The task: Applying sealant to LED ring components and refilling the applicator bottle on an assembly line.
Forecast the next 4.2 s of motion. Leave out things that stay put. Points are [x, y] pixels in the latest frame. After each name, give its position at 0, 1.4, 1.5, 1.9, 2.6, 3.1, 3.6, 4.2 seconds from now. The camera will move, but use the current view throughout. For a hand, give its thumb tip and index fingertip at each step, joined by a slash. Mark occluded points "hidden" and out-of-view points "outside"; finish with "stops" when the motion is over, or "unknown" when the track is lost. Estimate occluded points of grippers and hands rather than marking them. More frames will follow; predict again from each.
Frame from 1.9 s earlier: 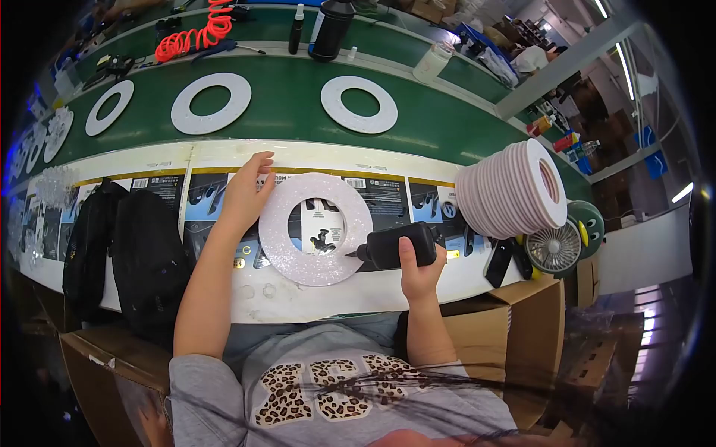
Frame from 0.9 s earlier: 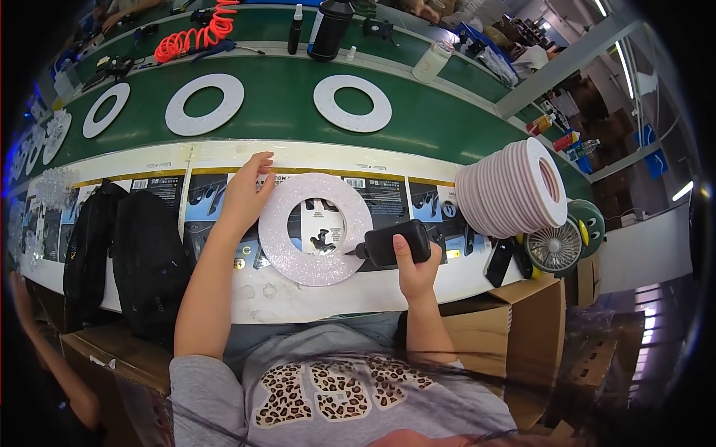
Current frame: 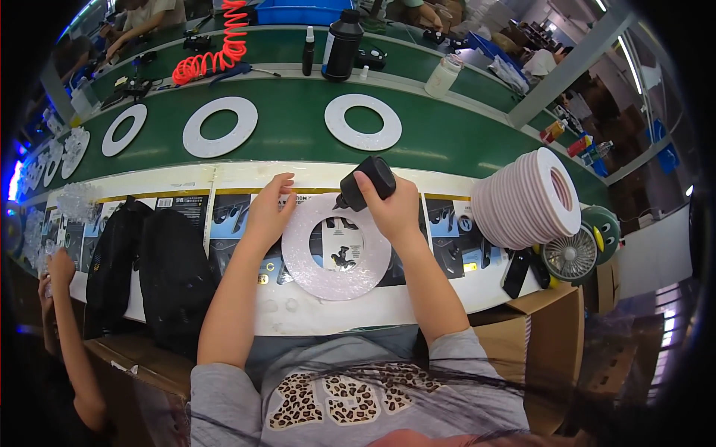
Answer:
black squeeze applicator bottle: [366, 184] [361, 183] [357, 184] [352, 185] [355, 184] [347, 167] stops
right hand: [358, 176]/[364, 182] [351, 176]/[361, 181] [347, 177]/[356, 183] [342, 178]/[349, 185] [344, 175]/[354, 183] [337, 158]/[347, 171] stops

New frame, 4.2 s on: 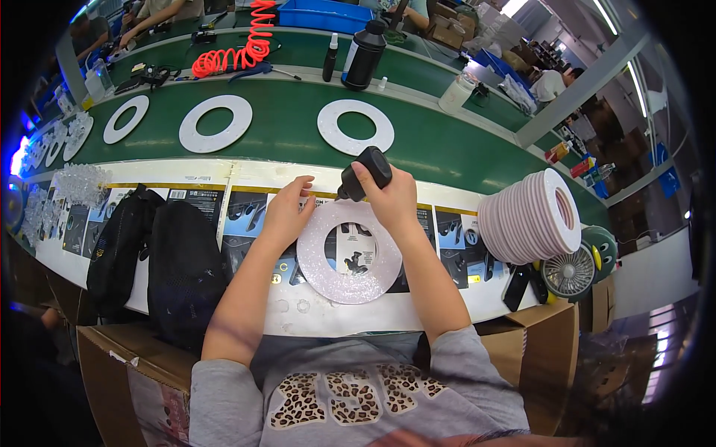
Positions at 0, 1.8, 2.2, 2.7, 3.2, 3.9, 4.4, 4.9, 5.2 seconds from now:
black squeeze applicator bottle: [365, 174] [384, 182] [392, 180] [410, 172] [438, 170] [438, 173] [430, 173] stops
flat white glittery ring: [350, 250] [350, 250] [350, 250] [341, 248] [342, 194] [398, 139] stops
flat white glittery ring: [356, 127] [356, 127] [356, 127] [356, 127] [356, 127] [356, 127] [356, 127] [325, 121] [306, 119]
left hand: [314, 199]/[312, 180] [312, 200]/[310, 182] [298, 185]/[299, 166] [341, 302]/[348, 266] [343, 247]/[363, 222] [339, 197]/[353, 168] [330, 183]/[332, 157] [321, 152]/[325, 128] [288, 158]/[291, 131]
right hand: [356, 165]/[365, 178] [385, 170]/[386, 183] [400, 163]/[394, 176] [433, 164]/[415, 180] [459, 172]/[438, 179] [458, 174]/[440, 178] [452, 172]/[432, 176] stops

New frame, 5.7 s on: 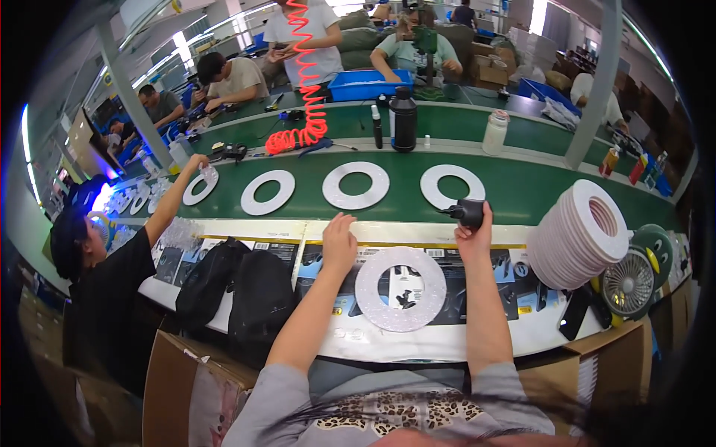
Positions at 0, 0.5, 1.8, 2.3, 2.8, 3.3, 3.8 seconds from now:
black squeeze applicator bottle: [468, 213] [470, 220] [469, 243] [469, 246] [468, 247] [457, 257] [456, 256]
left hand: [349, 234]/[352, 219] [355, 236]/[359, 235] [362, 230]/[363, 232] [351, 225]/[355, 224] [353, 225]/[357, 224] [356, 227]/[358, 227] [392, 273]/[393, 245]
right hand: [487, 202]/[471, 210] [488, 201]/[472, 210] [485, 227]/[471, 225] [484, 229]/[470, 223] [470, 237]/[472, 225] [449, 254]/[450, 240] [447, 253]/[450, 239]

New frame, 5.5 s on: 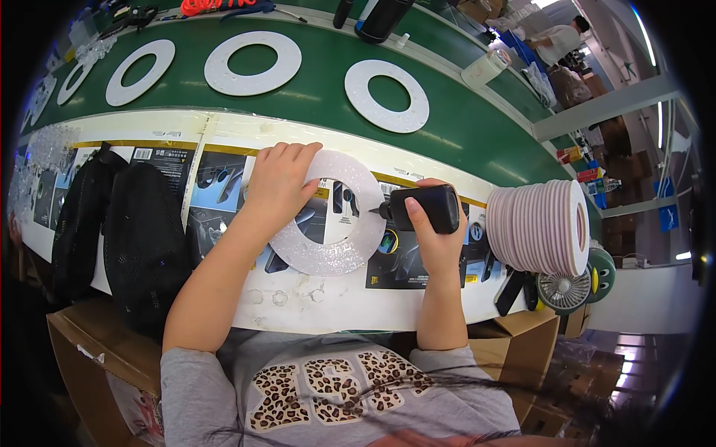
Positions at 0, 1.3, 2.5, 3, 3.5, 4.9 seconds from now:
flat white glittery ring: [324, 212] [322, 206] [321, 205] [321, 206] [321, 205] [316, 198]
left hand: [312, 182]/[318, 147] [308, 175]/[310, 141] [306, 175]/[309, 142] [306, 175]/[309, 142] [306, 176]/[309, 141] [299, 168]/[299, 135]
right hand: [408, 202]/[419, 187] [420, 194]/[429, 181] [409, 206]/[421, 187] [401, 206]/[409, 189] [399, 207]/[408, 189] [415, 196]/[424, 183]

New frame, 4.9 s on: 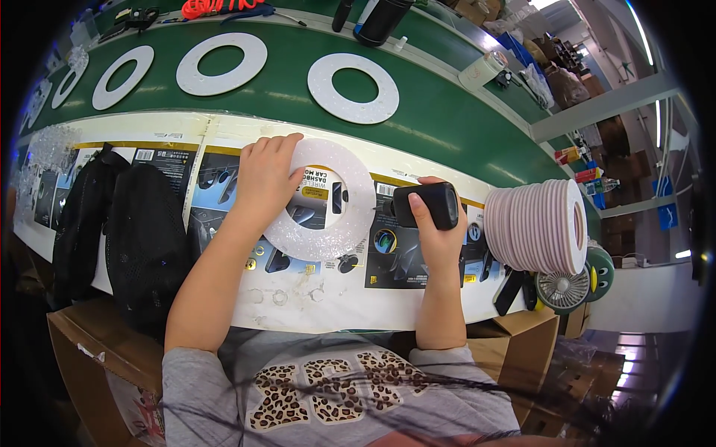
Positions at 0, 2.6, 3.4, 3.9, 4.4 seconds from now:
black squeeze applicator bottle: [422, 207] [395, 217] [389, 224] stops
right hand: [412, 196]/[421, 183] [379, 228]/[399, 201] [375, 239]/[394, 207] [371, 237]/[388, 209] [369, 237]/[386, 209]

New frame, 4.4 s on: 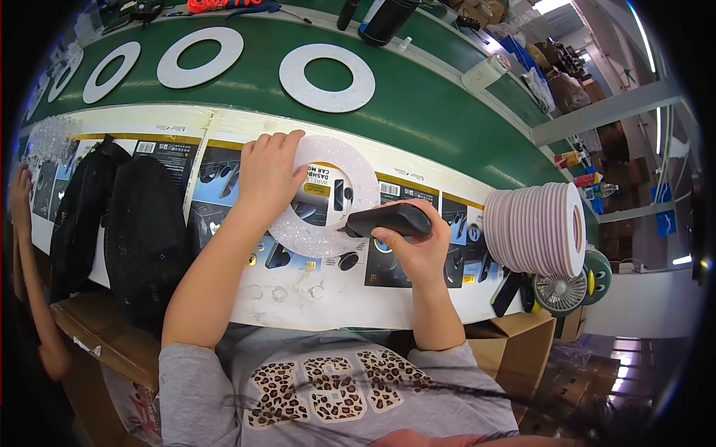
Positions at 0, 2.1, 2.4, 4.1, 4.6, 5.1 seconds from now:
black squeeze applicator bottle: [386, 221] [408, 254] [409, 254] [423, 243] [432, 246] [415, 251]
flat white glittery ring: [320, 196] [330, 203] [330, 203] [331, 203] [346, 213] [347, 216]
left hand: [302, 167]/[299, 135] [309, 174]/[310, 140] [310, 174]/[310, 140] [309, 174]/[309, 141] [323, 184]/[318, 147] [317, 172]/[315, 148]
right hand: [371, 235]/[389, 207] [459, 226]/[425, 249] [461, 227]/[426, 249] [470, 216]/[439, 234] [484, 222]/[454, 235] [464, 227]/[434, 243]

